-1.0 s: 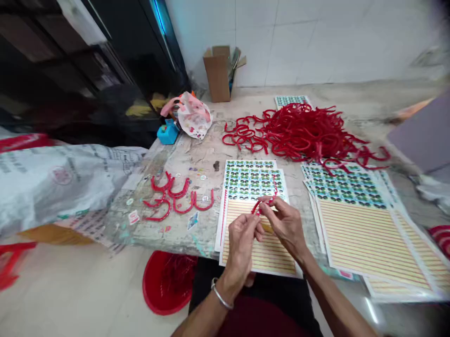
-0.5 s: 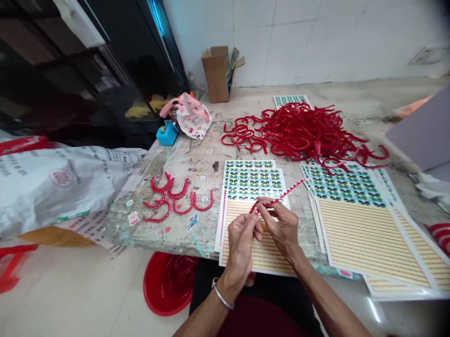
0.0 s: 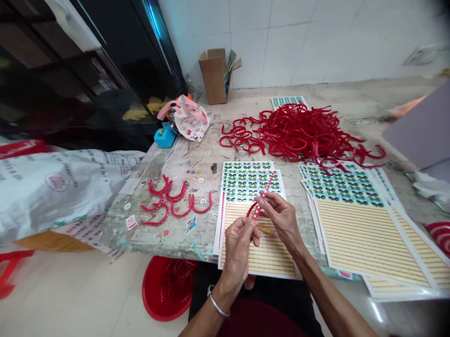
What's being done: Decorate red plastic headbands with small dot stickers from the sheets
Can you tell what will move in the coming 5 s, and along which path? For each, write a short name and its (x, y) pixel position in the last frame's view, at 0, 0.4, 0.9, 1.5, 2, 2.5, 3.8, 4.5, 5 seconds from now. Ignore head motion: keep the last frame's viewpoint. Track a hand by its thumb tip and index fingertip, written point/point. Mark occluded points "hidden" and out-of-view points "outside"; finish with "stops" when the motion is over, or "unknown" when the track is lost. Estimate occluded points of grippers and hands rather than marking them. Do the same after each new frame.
red plastic headband: (254, 207) (258, 212) (263, 216) (263, 210) (263, 210) (265, 215) (260, 212) (266, 216) (267, 224)
red dotted sticker strip: (266, 191) (269, 191) (275, 194) (275, 210) (291, 220) (272, 211) (283, 222) (281, 201) (278, 216)
left hand: (254, 220)/(257, 230) (258, 224)/(264, 232) (263, 227)/(268, 236) (267, 231)/(269, 235) (267, 229)/(270, 233) (266, 236)/(268, 242) (262, 227)/(264, 231) (264, 234)/(264, 238) (266, 236)/(271, 234)
right hand: (262, 202)/(261, 194) (261, 207)/(262, 198) (270, 203)/(266, 204) (276, 211)/(275, 209) (283, 217)/(279, 212) (276, 208)/(274, 207) (277, 221)/(275, 216) (276, 208)/(274, 208) (274, 217)/(270, 213)

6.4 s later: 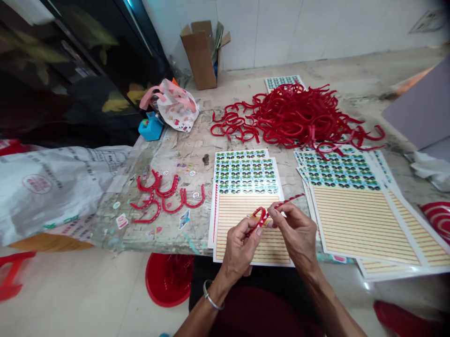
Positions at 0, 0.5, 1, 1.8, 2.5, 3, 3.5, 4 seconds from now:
red plastic headband: (261, 213) (261, 223) (259, 212) (257, 213) (257, 216) (258, 226) (257, 233) (190, 195)
red dotted sticker strip: (283, 203) (273, 206) (259, 211) (257, 213) (258, 216) (259, 228) (258, 234) (192, 196)
left hand: (262, 230)/(265, 232) (259, 233)/(262, 238) (256, 229)/(261, 233) (258, 233)/(265, 228) (257, 237)/(268, 231) (258, 243)/(266, 246) (259, 249)/(264, 258) (192, 203)/(188, 189)
right hand: (271, 212)/(274, 214) (266, 217)/(267, 217) (261, 224)/(267, 208) (258, 229)/(260, 232) (260, 224)/(255, 219) (260, 216)/(254, 210) (256, 212)/(256, 224) (243, 150)/(243, 154)

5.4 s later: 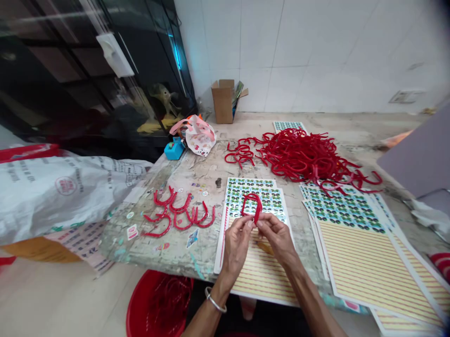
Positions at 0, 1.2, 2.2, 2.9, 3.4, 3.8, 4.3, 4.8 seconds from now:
red plastic headband: (257, 206) (238, 208) (247, 209) (243, 207) (250, 208) (259, 201) (245, 206) (233, 225)
red plastic headband: (251, 198) (255, 205) (256, 209) (254, 205) (262, 206) (270, 201) (263, 201) (263, 201)
yellow craft knife: (265, 247) (267, 247) (256, 288) (303, 257) (400, 276) (381, 259) (362, 242) hidden
yellow-striped and green sticker sheet: (262, 236) (262, 236) (262, 236) (261, 238) (331, 248) (341, 244) (353, 239) (353, 239)
left hand: (252, 223)/(255, 218) (234, 224)/(235, 222) (242, 219)/(242, 217) (238, 219)/(236, 217) (245, 221)/(243, 216) (255, 211)/(254, 207) (239, 222)/(238, 220) (224, 243)/(224, 242)
right hand: (259, 222)/(257, 219) (265, 246)/(263, 242) (263, 297)/(252, 275) (290, 257)/(298, 256) (378, 269)/(385, 287) unknown

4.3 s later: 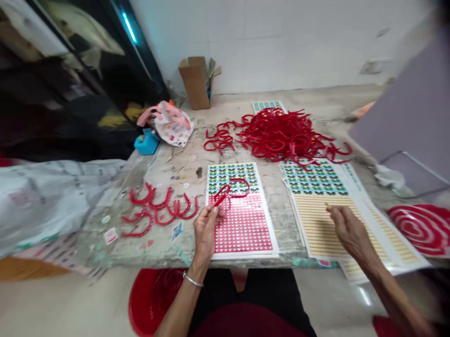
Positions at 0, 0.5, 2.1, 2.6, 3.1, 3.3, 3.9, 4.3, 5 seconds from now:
red plastic headband: (222, 193) (212, 214) (214, 214) (236, 207) (223, 198) (226, 196) (237, 196) (249, 189) (223, 206)
yellow craft knife: (330, 209) hidden hidden (242, 225) (250, 255) (239, 240) hidden hidden (238, 232)
left hand: (217, 210)/(217, 208) (204, 233)/(205, 231) (207, 231)/(208, 231) (226, 226)/(229, 226) (216, 219)/(219, 219) (218, 218)/(221, 218) (227, 219)/(228, 218) (236, 216)/(237, 214) (220, 225)/(217, 223)
right hand: (328, 212)/(326, 211) (218, 248)/(216, 249) unknown

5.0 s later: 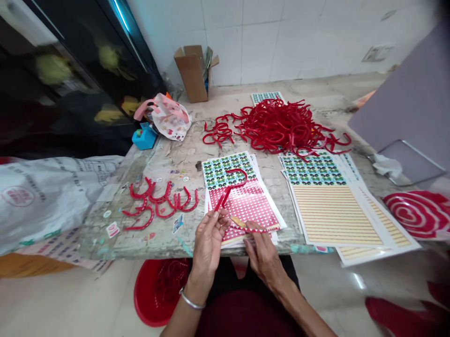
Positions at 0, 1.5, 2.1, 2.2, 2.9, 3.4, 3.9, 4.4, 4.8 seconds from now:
red plastic headband: (224, 197) (263, 204) (273, 205) (273, 205) (255, 204) (248, 205) (262, 197) (280, 192) (305, 190)
red dotted sticker strip: (257, 230) (262, 229) (280, 283) (285, 302) (276, 206) (279, 199) (278, 200) (302, 198) (294, 207)
left hand: (221, 214)/(218, 213) (258, 217)/(257, 217) (267, 220)/(267, 221) (267, 220)/(267, 221) (249, 219)/(249, 217) (242, 219)/(242, 221) (254, 213)/(251, 214) (270, 209)/(267, 211) (292, 208)/(287, 210)
right hand: (249, 242)/(247, 225) (271, 234)/(274, 243) (295, 262)/(301, 272) (297, 269)/(303, 279) (273, 214)/(278, 207) (277, 205)/(279, 199) (275, 207)/(275, 209) (285, 209)/(283, 213) (283, 221)/(275, 221)

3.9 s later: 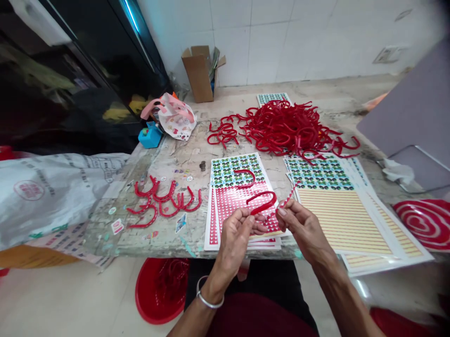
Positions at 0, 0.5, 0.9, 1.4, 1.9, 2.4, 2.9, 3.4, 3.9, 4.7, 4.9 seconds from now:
red plastic headband: (268, 200) (287, 196) (313, 195) (314, 200) (296, 200) (278, 214) stops
red dotted sticker strip: (284, 203) (309, 203) (300, 211) (298, 219) (311, 214) (291, 218) (288, 216) (286, 215) (288, 212) (288, 212) (291, 209)
left hand: (259, 216)/(256, 217) (276, 212)/(273, 215) (299, 213)/(293, 214) (303, 217)/(295, 218) (282, 214)/(277, 212) (277, 226)/(277, 231) (278, 228)/(279, 234) (280, 228)/(282, 235) stops
right hand: (280, 211)/(280, 212) (291, 213)/(289, 217) (289, 225)/(280, 224) (303, 224)/(299, 219) (303, 222)/(304, 223) (295, 221)/(293, 218) (291, 220)/(292, 217) (284, 222)/(288, 216) (282, 223)/(287, 216) (283, 223)/(286, 217) (282, 225)/(286, 220)

